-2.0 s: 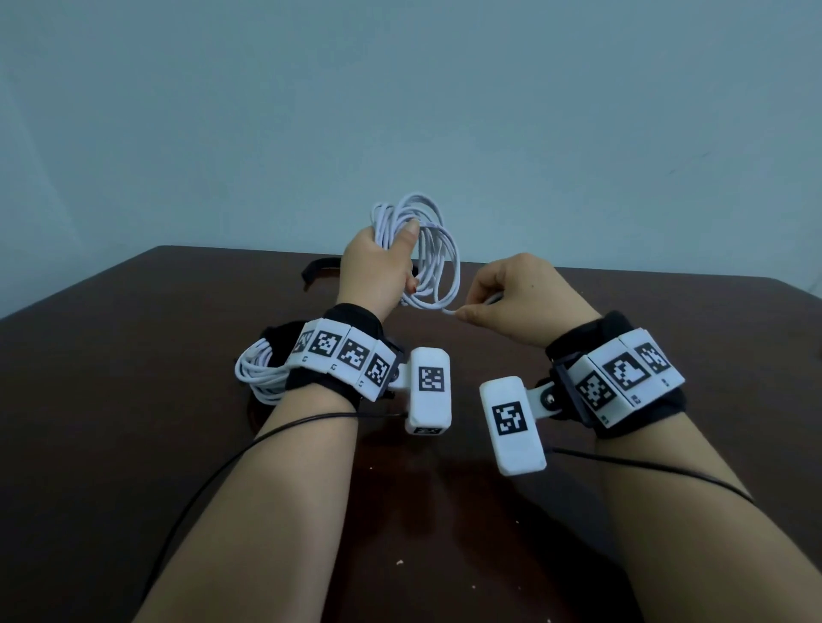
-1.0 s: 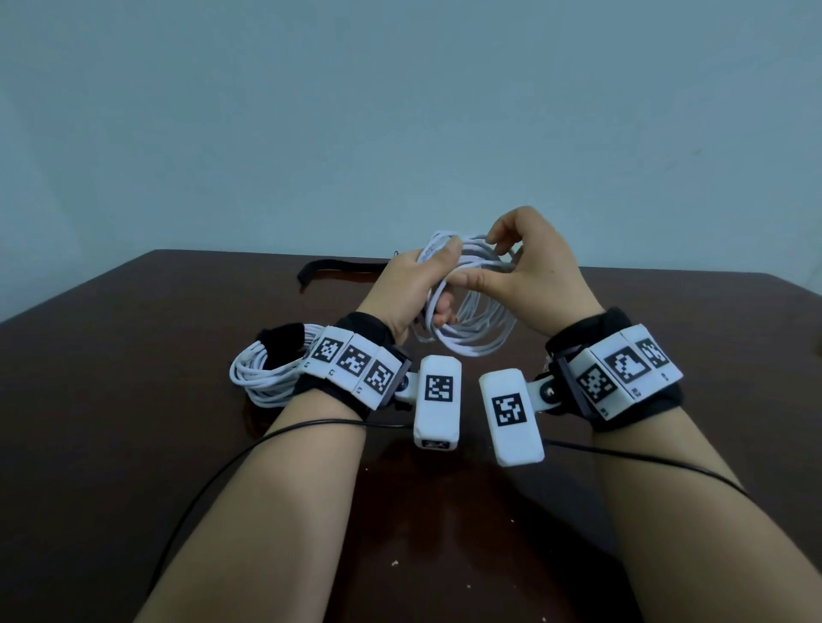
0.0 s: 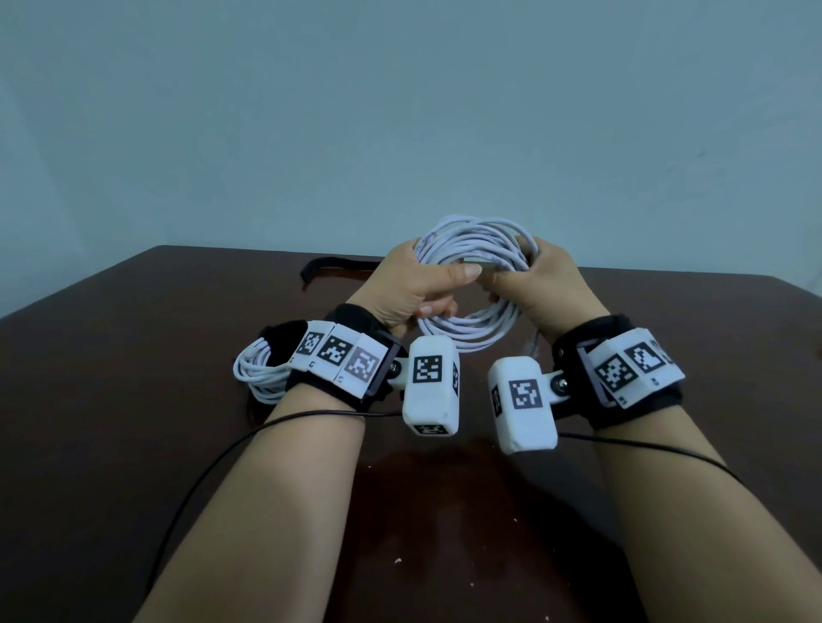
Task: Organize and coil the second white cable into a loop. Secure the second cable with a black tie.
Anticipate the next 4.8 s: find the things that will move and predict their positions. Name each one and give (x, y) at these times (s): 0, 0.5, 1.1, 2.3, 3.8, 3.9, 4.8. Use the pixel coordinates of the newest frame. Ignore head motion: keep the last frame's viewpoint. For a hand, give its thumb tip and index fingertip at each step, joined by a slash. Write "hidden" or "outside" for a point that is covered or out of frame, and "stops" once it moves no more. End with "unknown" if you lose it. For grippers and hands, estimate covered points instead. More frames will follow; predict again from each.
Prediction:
white coiled network cable: (474, 283) (488, 277) (473, 271) (359, 247) hidden (334, 246) (442, 285)
black hook-and-loop cable tie: (342, 266) (342, 266) (342, 266) hidden (367, 254) (379, 269) (575, 286)
left hand: (477, 270)/(481, 267) (485, 283)/(476, 250) (456, 230)/(444, 260) (317, 226)/(319, 249) unknown
right hand: (476, 271)/(478, 259) (493, 246)/(508, 253) (470, 243)/(486, 239) (440, 221)/(413, 243) (395, 225)/(403, 243) (412, 244)/(419, 247) (572, 236)/(594, 214)

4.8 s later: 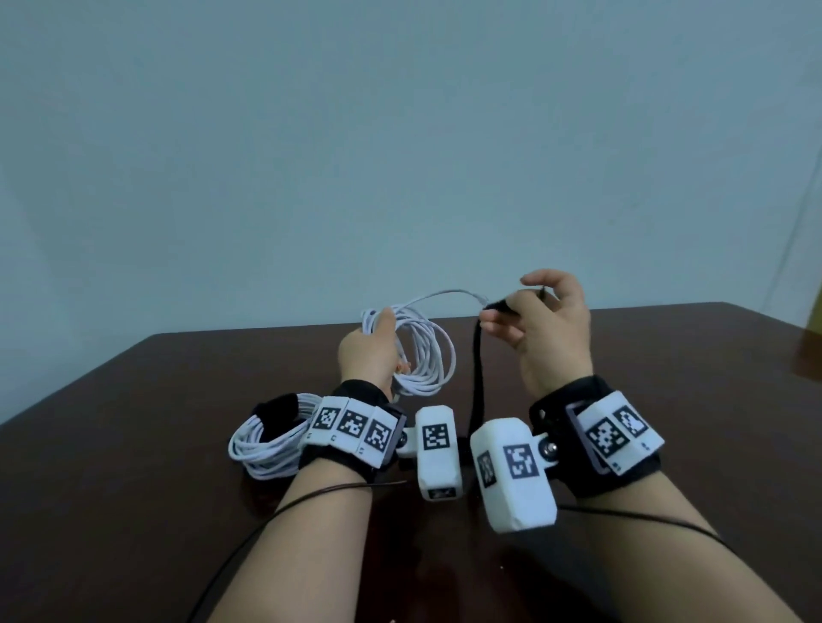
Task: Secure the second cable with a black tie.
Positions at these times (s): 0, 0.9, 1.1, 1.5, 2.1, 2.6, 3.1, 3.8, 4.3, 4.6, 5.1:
white coiled network cable: (414, 349) (417, 350) (409, 347) (419, 353) (416, 365) (421, 357) (417, 365) (417, 374) (432, 384) (438, 394) (434, 387)
black hook-and-loop cable tie: (478, 360) (437, 375) (438, 374) (449, 380) (433, 351) (433, 342) (431, 351) (427, 324) (452, 327) (436, 331) (427, 335)
left hand: (391, 310)/(393, 344) (429, 322)/(422, 331) (410, 313)/(405, 331) (421, 314)/(413, 335) (422, 322)/(420, 355) (417, 317)/(413, 338) (421, 324)/(429, 338) (417, 350)/(412, 375) (451, 360)/(423, 378) (445, 358)/(427, 377) (440, 346)/(427, 370)
right hand: (514, 299)/(527, 280) (430, 341)/(428, 324) (413, 357)/(437, 338) (432, 359)/(405, 362) (435, 361)/(400, 359) (428, 355)/(427, 347) (435, 359)/(411, 346) (429, 323)/(411, 270) (467, 314)/(464, 336) (457, 293)/(455, 297) (433, 350)/(415, 317)

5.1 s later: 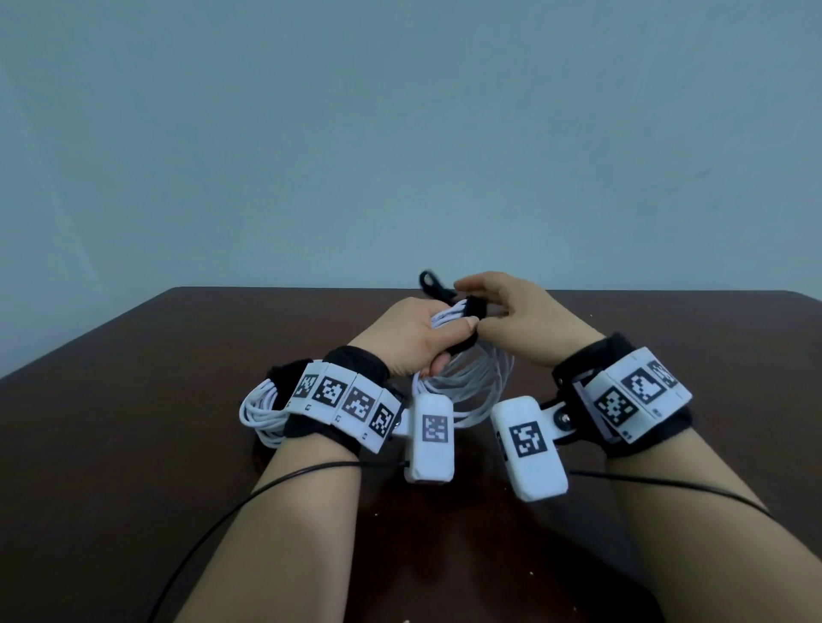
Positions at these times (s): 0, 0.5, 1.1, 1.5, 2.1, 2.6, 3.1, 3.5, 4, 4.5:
white coiled network cable: (465, 365) (463, 364) (466, 362) (455, 355) (449, 351) (429, 340) (453, 361) stops
black hook-and-loop cable tie: (465, 306) (473, 321) (475, 321) (450, 319) (446, 314) (448, 293) (497, 288) (480, 305) (465, 316) (463, 322)
left hand: (475, 319)/(457, 345) (475, 310)/(458, 338) (475, 310)/(452, 329) (457, 297)/(442, 323) (447, 299)/(445, 321) (423, 289)/(425, 312) (457, 322)/(447, 331) (462, 330)/(449, 332) (464, 328)/(456, 325) (457, 323)/(448, 318)
right hand: (468, 324)/(448, 284) (456, 347)/(454, 311) (468, 327)/(464, 308) (462, 339)/(464, 291) (463, 351)/(445, 353) (447, 294)/(457, 311) (536, 228)/(515, 250) (494, 256)/(500, 277) (474, 297)/(493, 285) (453, 358)/(452, 326)

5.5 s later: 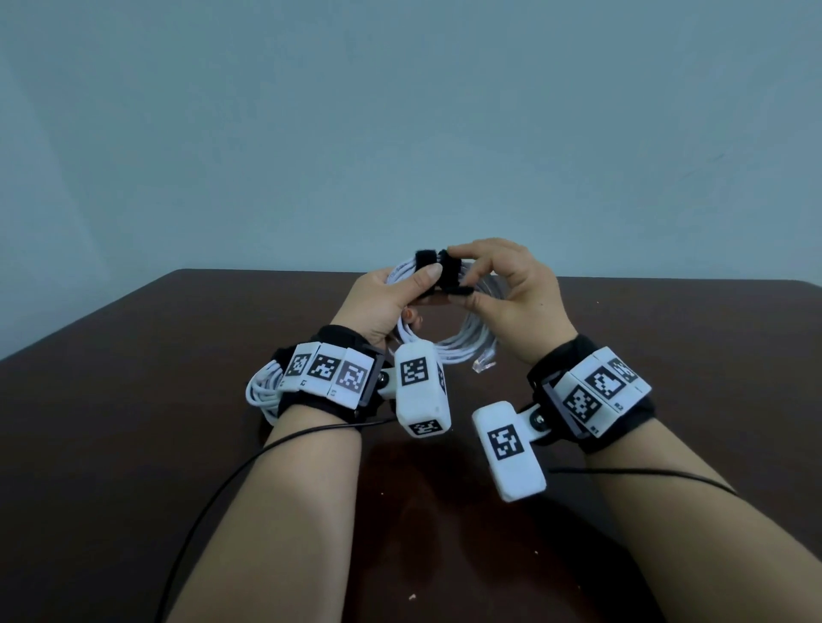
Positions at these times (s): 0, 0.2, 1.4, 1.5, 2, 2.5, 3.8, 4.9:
white coiled network cable: (444, 311) (438, 300) (466, 314) (469, 318) (469, 338) (492, 333) (471, 305) (489, 340)
black hook-and-loop cable tie: (441, 271) (441, 260) (485, 273) (489, 274) (480, 291) (506, 283) (491, 263) (508, 304)
left hand: (435, 267)/(432, 277) (425, 260)/(426, 270) (466, 285)/(461, 267) (470, 284)/(467, 265) (431, 271)/(422, 227) (485, 284)/(491, 265) (461, 265)/(448, 281) (492, 311)/(475, 278)
right hand: (453, 295)/(465, 286) (461, 272)/(476, 262) (505, 246)/(506, 265) (510, 236)/(513, 255) (511, 244)/(514, 242) (546, 245)/(553, 250) (561, 223)/(562, 228) (485, 266)/(503, 262)

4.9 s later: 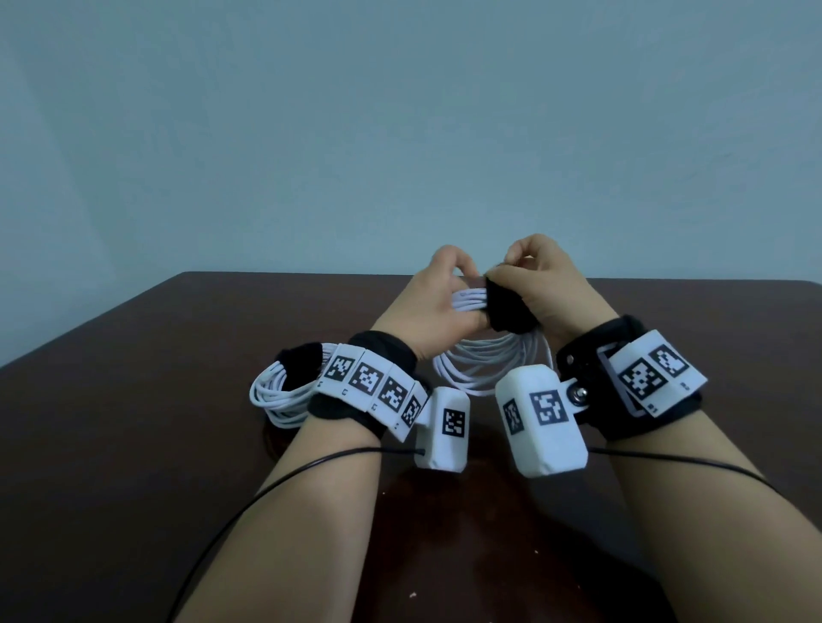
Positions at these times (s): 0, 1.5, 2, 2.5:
white coiled network cable: (489, 340) (481, 276) (470, 275) (499, 280)
black hook-and-loop cable tie: (509, 304) (509, 229) (497, 233) (510, 230)
left hand: (492, 311)/(476, 279) (457, 251)/(458, 263) (449, 248)/(447, 267) (464, 259)/(464, 278)
right hand: (486, 267)/(503, 264) (503, 246)/(511, 253) (524, 218)/(492, 246) (554, 293)/(557, 256)

